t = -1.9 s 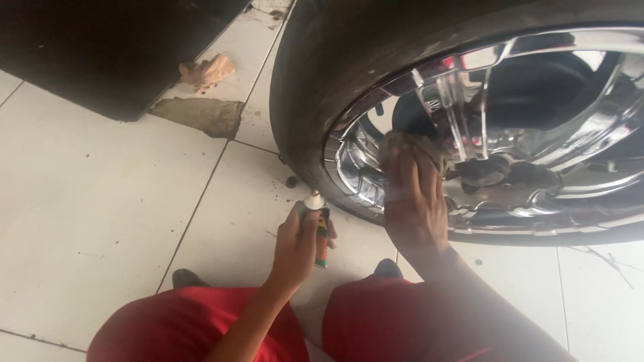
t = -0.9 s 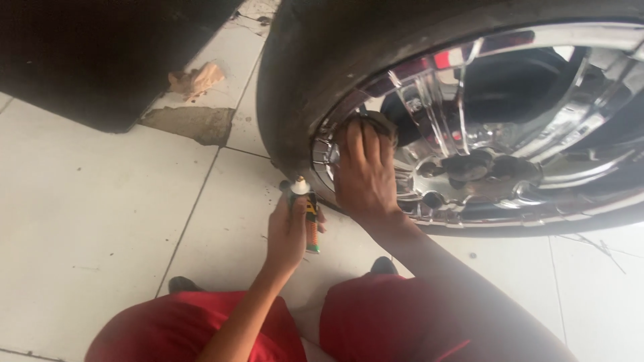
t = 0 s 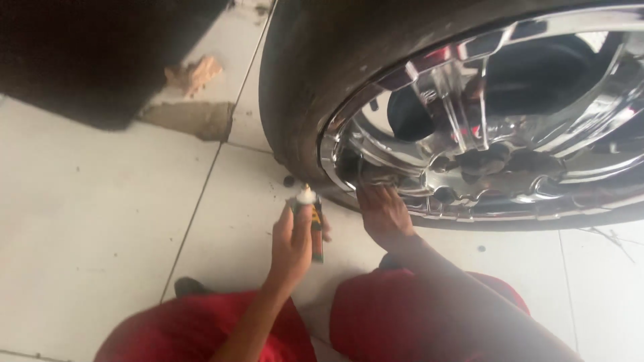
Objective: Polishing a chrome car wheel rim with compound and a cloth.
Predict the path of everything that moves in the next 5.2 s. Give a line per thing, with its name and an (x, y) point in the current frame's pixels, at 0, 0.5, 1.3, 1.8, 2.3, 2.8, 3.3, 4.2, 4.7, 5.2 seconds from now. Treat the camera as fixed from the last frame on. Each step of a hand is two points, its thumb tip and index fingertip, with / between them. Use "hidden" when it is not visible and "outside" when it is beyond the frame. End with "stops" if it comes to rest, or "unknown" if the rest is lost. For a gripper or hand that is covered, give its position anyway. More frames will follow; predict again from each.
green and orange polishing compound tube: (314, 223) (318, 229) (297, 227) (313, 225) (327, 222) (309, 227) (315, 224) (345, 252) (351, 256) (294, 227)
small dirty polishing cloth: (374, 175) (411, 165) (401, 138) (387, 130) (401, 136) (410, 141) (392, 132) (360, 279) (366, 282) (351, 217)
left hand: (306, 209)/(318, 209) (310, 211)/(321, 217) (293, 209)/(306, 213) (309, 207)/(321, 212) (321, 206)/(332, 211) (303, 208)/(314, 215) (310, 204)/(321, 208) (348, 240)/(356, 242) (353, 245)/(358, 251) (289, 211)/(301, 211)
right hand: (364, 205)/(360, 187) (408, 189)/(401, 184) (392, 181)/(377, 157) (364, 154)/(363, 138) (384, 169)/(373, 138) (396, 178)/(379, 142) (379, 164)/(365, 130) (366, 249)/(375, 226) (367, 259)/(371, 233) (352, 199)/(413, 171)

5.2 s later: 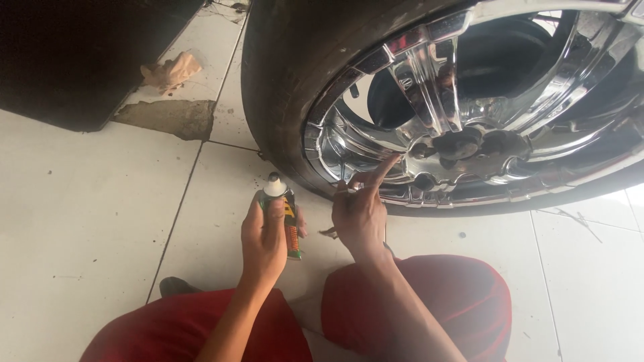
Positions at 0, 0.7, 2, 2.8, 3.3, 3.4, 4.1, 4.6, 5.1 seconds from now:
green and orange polishing compound tube: (286, 216) (265, 206) (268, 210) (322, 244) (369, 266) stops
small dirty polishing cloth: (341, 206) (318, 221) (421, 192) (364, 144) (371, 149) (376, 157) (367, 158) (359, 155) (340, 142)
left hand: (280, 202)/(292, 202) (259, 190)/(276, 193) (268, 190)/(282, 195) (324, 241)/(318, 231) (403, 181)/(372, 151) (415, 178)/(374, 156) (399, 170)/(374, 150) (393, 163)/(360, 146) (367, 154)/(342, 143)
right hand: (342, 189)/(400, 159) (326, 178)/(343, 127) (371, 183)/(347, 138) (372, 171)/(353, 156) (438, 186)/(425, 178) (456, 190)/(443, 181) (495, 202)/(487, 197) (503, 199)/(488, 201) (481, 197)/(484, 170)

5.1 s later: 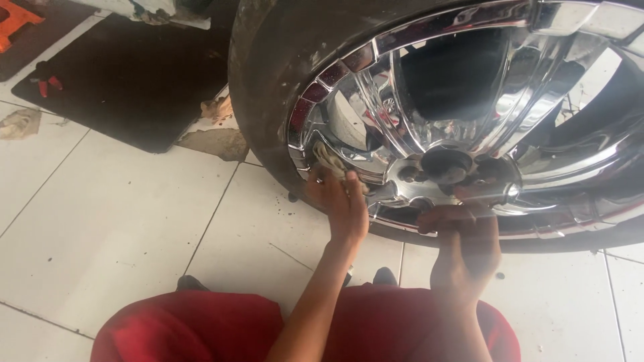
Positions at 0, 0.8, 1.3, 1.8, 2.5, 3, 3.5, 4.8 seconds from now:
small dirty polishing cloth: (332, 164) (334, 169) (357, 183) (333, 170) (351, 171) (357, 179) (364, 180) (360, 185)
left hand: (353, 176)/(338, 165) (355, 176)/(333, 164) (372, 187)/(335, 171) (350, 175)/(320, 168) (348, 166)/(366, 166) (358, 174)/(374, 174) (366, 188)/(391, 191) (382, 205)/(358, 178)
right hand: (447, 221)/(457, 192) (431, 219)/(442, 197) (420, 217)/(419, 208) (435, 217)/(443, 189) (454, 227)/(465, 197) (452, 220)/(465, 185) (449, 222)/(462, 185) (431, 222)/(440, 187)

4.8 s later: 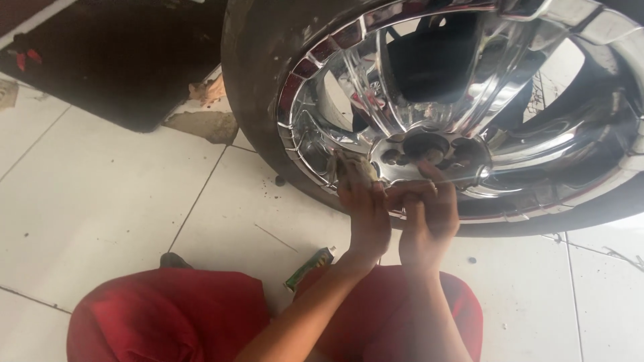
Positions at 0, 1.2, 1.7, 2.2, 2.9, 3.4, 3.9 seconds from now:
small dirty polishing cloth: (352, 168) (346, 177) (339, 175) (323, 158) (329, 194) (320, 207) (334, 162)
left hand: (373, 187)/(351, 161) (341, 191)/(346, 170) (323, 191)/(323, 177) (292, 176)/(301, 162) (326, 196)/(326, 195) (312, 203)/(320, 197) (270, 182)/(283, 177)
right hand: (416, 199)/(426, 166) (432, 200)/(439, 171) (399, 201)/(403, 168) (369, 210)/(365, 184) (321, 212)/(327, 187) (328, 194)/(331, 185) (327, 153)/(333, 148)

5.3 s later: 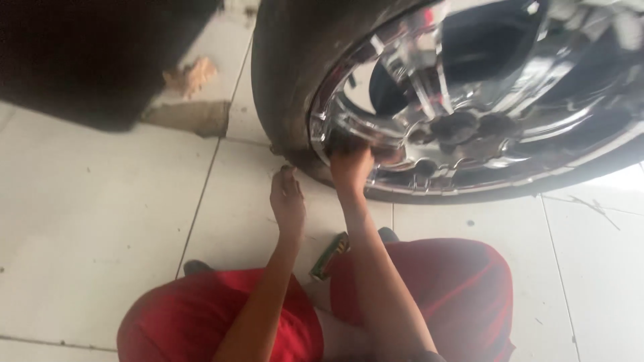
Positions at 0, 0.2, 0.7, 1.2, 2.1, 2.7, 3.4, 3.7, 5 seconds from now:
green and orange polishing compound tube: (329, 256) (329, 256) (344, 242) (364, 205) (369, 206) (367, 207) (377, 213) (379, 215) (371, 210)
small dirty polishing cloth: (346, 145) (351, 158) (406, 187) (396, 211) (393, 218) (400, 215) (401, 219) (401, 220) (397, 217)
left hand: (287, 170)/(297, 164) (309, 190)/(309, 193) (334, 240)/(332, 240) (355, 196)/(358, 195) (362, 199)/(360, 205) (358, 199)/(359, 205) (365, 201)/(369, 211) (369, 201)/(370, 213) (362, 199)/(364, 210)
right hand: (343, 139)/(345, 141) (344, 159)/(349, 152) (401, 194)/(398, 189) (399, 212)/(399, 178) (389, 223)/(394, 183) (385, 209)/(387, 183) (385, 211)/(398, 183) (384, 209)/(398, 189) (385, 213)/(392, 195)

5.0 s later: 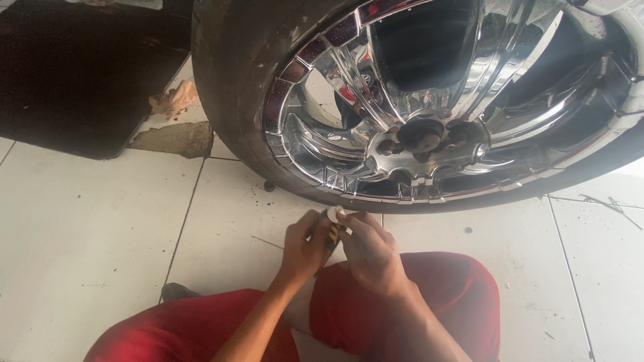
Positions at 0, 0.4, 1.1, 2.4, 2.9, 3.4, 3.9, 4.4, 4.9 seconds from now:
green and orange polishing compound tube: (331, 232) (284, 246) (286, 257) (292, 256) (294, 257) (297, 257) stops
small dirty polishing cloth: (352, 241) (382, 216) (364, 214) (358, 218) hidden hidden hidden (351, 217) hidden
left hand: (326, 220)/(330, 230) (280, 233)/(287, 233) (278, 238)/(281, 254) (288, 238)/(289, 253) (288, 239)/(290, 254) (291, 241)/(294, 252) (293, 241)/(295, 255) stops
right hand: (342, 237)/(343, 219) (384, 194)/(416, 165) (373, 192)/(411, 157) (362, 196)/(384, 148) (369, 197)/(395, 149) (384, 200)/(418, 156) (381, 198)/(415, 154) (352, 197)/(379, 150) (367, 193)/(400, 154)

